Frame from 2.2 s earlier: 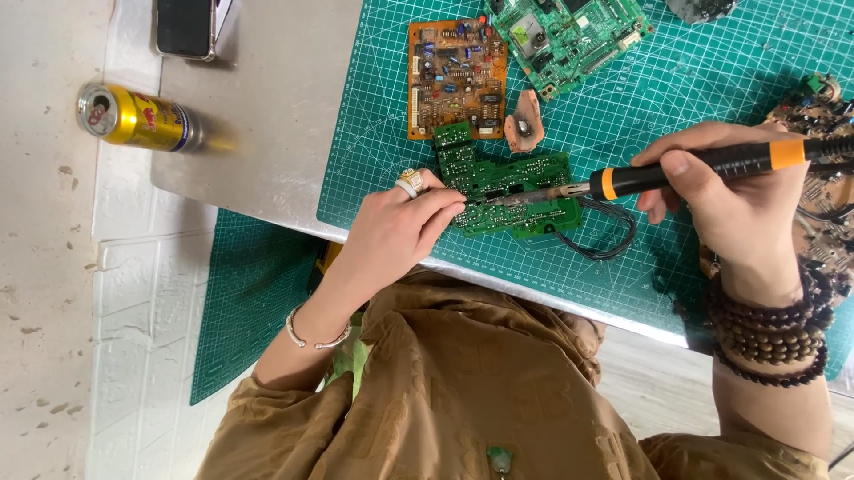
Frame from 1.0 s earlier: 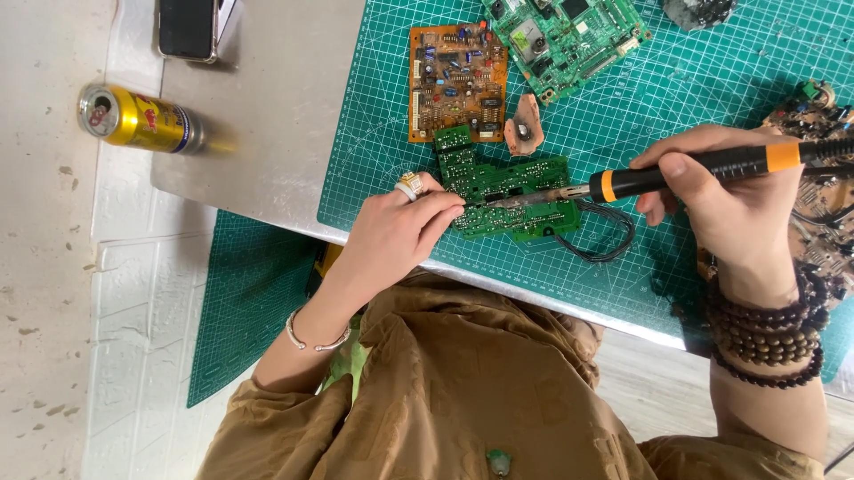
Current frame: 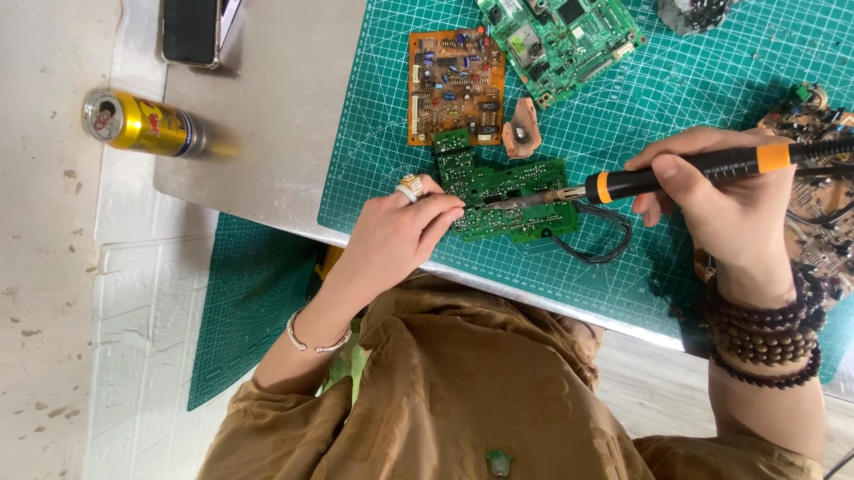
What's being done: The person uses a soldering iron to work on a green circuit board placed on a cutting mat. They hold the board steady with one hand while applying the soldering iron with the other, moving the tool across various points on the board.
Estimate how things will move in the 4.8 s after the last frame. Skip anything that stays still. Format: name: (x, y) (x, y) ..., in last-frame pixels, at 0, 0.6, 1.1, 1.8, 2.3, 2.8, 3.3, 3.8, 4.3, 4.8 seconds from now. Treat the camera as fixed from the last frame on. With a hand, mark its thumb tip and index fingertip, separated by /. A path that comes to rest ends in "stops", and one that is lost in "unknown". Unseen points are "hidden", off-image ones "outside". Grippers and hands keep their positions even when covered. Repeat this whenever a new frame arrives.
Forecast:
right hand: (654, 153)/(635, 162) (656, 152)/(635, 161) (657, 152)/(635, 162) (658, 154)/(637, 163) (658, 154)/(637, 163) (662, 153)/(639, 160) (660, 153)/(639, 161) (662, 152)/(639, 162) (667, 151)/(644, 165) (673, 150)/(649, 163)

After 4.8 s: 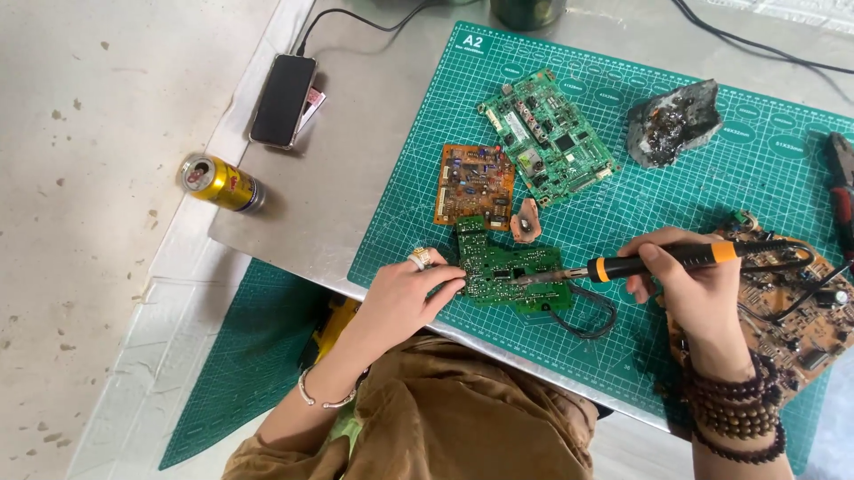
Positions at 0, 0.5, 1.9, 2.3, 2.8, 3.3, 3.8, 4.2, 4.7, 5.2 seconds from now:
black and orange soldering iron: (623, 267) (627, 266) (615, 276) (614, 283) (617, 283) (620, 280) (626, 278) (629, 277) (679, 260) (680, 254)
short black wire: hidden hidden hidden hidden hidden hidden hidden hidden (444, 271) (421, 257)
left hand: (459, 285)/(463, 276) (458, 284)/(461, 274) (463, 283)/(466, 276) (463, 284)/(466, 276) (464, 284)/(467, 276) (465, 284)/(468, 275) (466, 287)/(468, 277) (464, 286)/(467, 276) (462, 270)/(463, 263) (439, 251)/(442, 245)
right hand: (642, 244)/(624, 253) (646, 242)/(628, 252) (631, 260)/(616, 264) (627, 270)/(615, 267) (632, 267)/(618, 268) (637, 263)/(621, 267) (647, 258)/(627, 264) (652, 257)/(633, 263) (711, 234)/(694, 253) (713, 228)/(689, 246)

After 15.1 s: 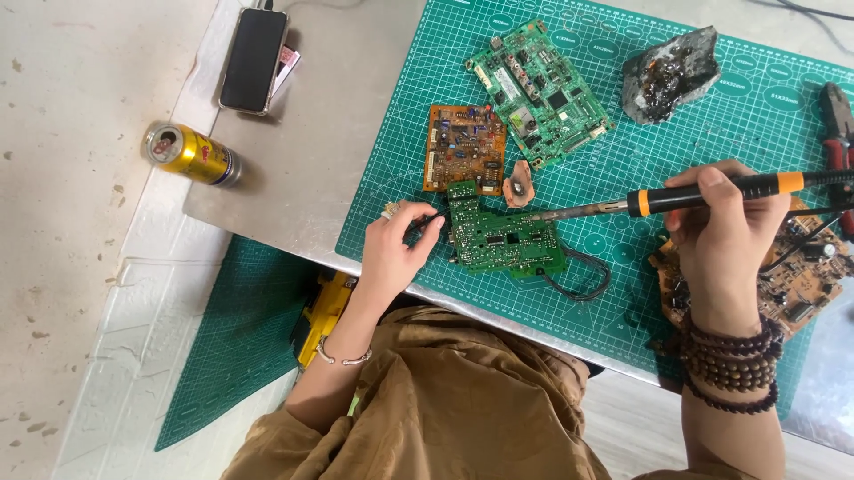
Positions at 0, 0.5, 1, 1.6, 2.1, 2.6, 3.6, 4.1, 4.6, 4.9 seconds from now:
black and orange soldering iron: (670, 199) (670, 198) (671, 199) (670, 198) (667, 197) (650, 194) (636, 196) stops
right hand: (705, 168)/(678, 191) (704, 168)/(677, 191) (703, 168)/(676, 190) (704, 168)/(679, 189) (699, 168)/(674, 186) (676, 171)/(653, 181) (658, 179)/(640, 182) stops

